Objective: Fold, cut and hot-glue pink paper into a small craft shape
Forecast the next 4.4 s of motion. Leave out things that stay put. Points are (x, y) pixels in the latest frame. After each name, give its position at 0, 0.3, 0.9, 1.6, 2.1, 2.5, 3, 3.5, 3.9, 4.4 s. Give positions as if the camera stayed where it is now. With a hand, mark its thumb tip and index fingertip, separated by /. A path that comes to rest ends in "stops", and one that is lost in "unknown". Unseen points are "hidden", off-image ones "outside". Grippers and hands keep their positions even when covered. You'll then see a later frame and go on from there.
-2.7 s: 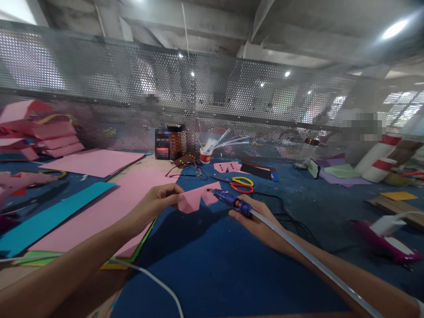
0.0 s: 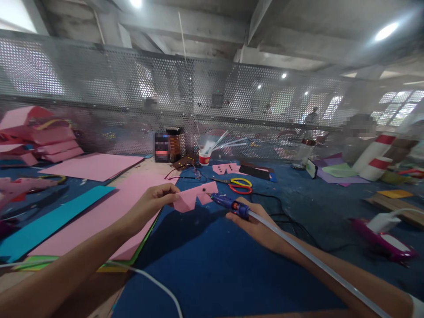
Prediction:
notched pink paper piece: (196, 195) (196, 195) (196, 195) (196, 194) (196, 195) (196, 195) (196, 194) (195, 193) (193, 189) (176, 172)
blue hot glue gun: (233, 207) (233, 207) (233, 206) (233, 207) (233, 206) (233, 206) (234, 206) (237, 201) (237, 199) (228, 199)
left hand: (182, 195)/(181, 200) (182, 195)/(181, 200) (182, 194)/(181, 199) (182, 194)/(181, 199) (182, 194)/(181, 200) (182, 195)/(181, 200) (182, 194)/(181, 200) (182, 194)/(182, 199) (180, 190)/(179, 196) (165, 182)/(163, 184)
right hand: (230, 215)/(237, 216) (230, 216)/(237, 217) (230, 216)/(237, 217) (230, 216)/(237, 217) (230, 216)/(237, 218) (230, 215)/(237, 217) (230, 215)/(238, 217) (230, 211)/(234, 215) (229, 208)/(230, 211) (223, 211)/(229, 214)

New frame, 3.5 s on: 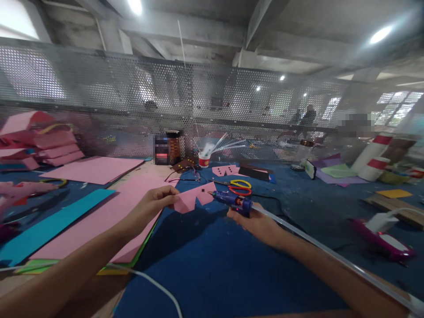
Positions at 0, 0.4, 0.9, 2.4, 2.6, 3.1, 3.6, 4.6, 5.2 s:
notched pink paper piece: (195, 195) (193, 191) (176, 175) (169, 173) (170, 173) (180, 180) (193, 192) stops
blue hot glue gun: (236, 202) (236, 200) (227, 200) (223, 202) (224, 200) (232, 198) (234, 199) stops
left hand: (182, 196)/(182, 201) (180, 192)/(179, 198) (165, 184)/(164, 186) (159, 181)/(158, 183) (161, 181)/(159, 183) (168, 187)/(168, 193) (181, 194)/(179, 199) stops
right hand: (229, 213)/(233, 216) (228, 210)/(229, 213) (222, 212)/(228, 215) (219, 211)/(226, 213) (220, 211)/(226, 212) (225, 209)/(226, 211) (227, 209)/(227, 210) (227, 212)/(227, 208) (227, 210)/(227, 206)

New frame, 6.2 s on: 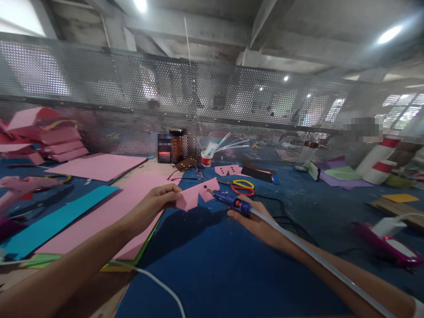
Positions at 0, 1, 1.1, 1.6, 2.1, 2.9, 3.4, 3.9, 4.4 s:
blue hot glue gun: (235, 204) (236, 203) (236, 203) (236, 204) (235, 204) (235, 204) (235, 204) (238, 201) (240, 196)

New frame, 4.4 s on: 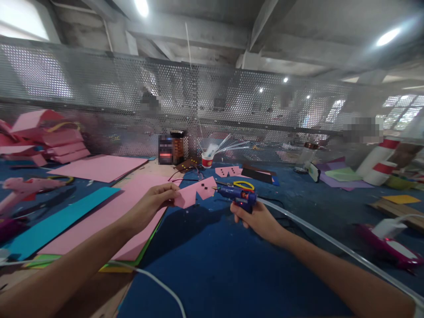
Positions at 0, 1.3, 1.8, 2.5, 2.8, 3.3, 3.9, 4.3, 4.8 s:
notched pink paper piece: (195, 191) (161, 169) (162, 170) (163, 170) (165, 170) (190, 185) (196, 192) stops
blue hot glue gun: (240, 197) (215, 197) (213, 197) (212, 197) (216, 194) (240, 197) (240, 204) (239, 207) (238, 209)
left hand: (183, 192)/(181, 197) (152, 175)/(149, 176) (154, 175)/(151, 177) (153, 176)/(151, 177) (155, 176)/(154, 178) (177, 187)/(176, 192) (183, 192)/(181, 196) stops
right hand: (231, 206)/(233, 212) (211, 206)/(215, 206) (209, 206)/(215, 206) (209, 205)/(215, 208) (211, 204)/(216, 204) (232, 209)/(235, 213) (234, 214)/(237, 216) (235, 216)/(235, 215) (234, 219)/(237, 214)

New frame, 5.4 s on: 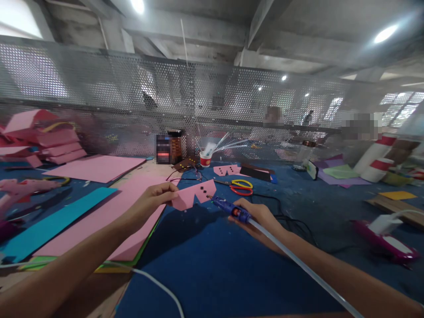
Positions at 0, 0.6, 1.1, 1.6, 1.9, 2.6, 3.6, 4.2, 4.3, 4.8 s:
notched pink paper piece: (194, 193) (194, 194) (194, 193) (194, 193) (194, 193) (193, 193) (194, 194) (194, 192) (194, 192) (206, 201)
blue hot glue gun: (233, 210) (232, 210) (234, 209) (232, 211) (232, 211) (231, 211) (230, 212) (234, 208) (238, 206) (251, 187)
left hand: (181, 193)/(179, 197) (181, 193)/(179, 198) (181, 192)/(179, 197) (181, 193)/(179, 197) (181, 193)/(179, 197) (181, 192)/(179, 197) (182, 193)/(179, 197) (181, 193)/(179, 197) (181, 193)/(179, 197) (193, 200)/(189, 207)
right hand: (232, 219)/(233, 210) (233, 219)/(232, 211) (232, 219)/(233, 210) (232, 222)/(232, 213) (233, 221)/(233, 213) (233, 221)/(233, 214) (232, 221)/(232, 213) (232, 219)/(234, 212) (233, 216)/(234, 211) (240, 194)/(239, 195)

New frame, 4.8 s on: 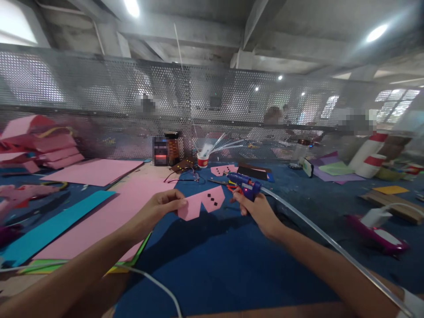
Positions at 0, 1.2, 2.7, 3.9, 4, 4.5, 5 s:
notched pink paper piece: (201, 201) (210, 204) (207, 197) stops
blue hot glue gun: (245, 185) (242, 187) (226, 214) (224, 218) stops
right hand: (234, 193)/(234, 194) (232, 197)/(233, 196) (221, 224)/(232, 228) (220, 228)/(227, 229) stops

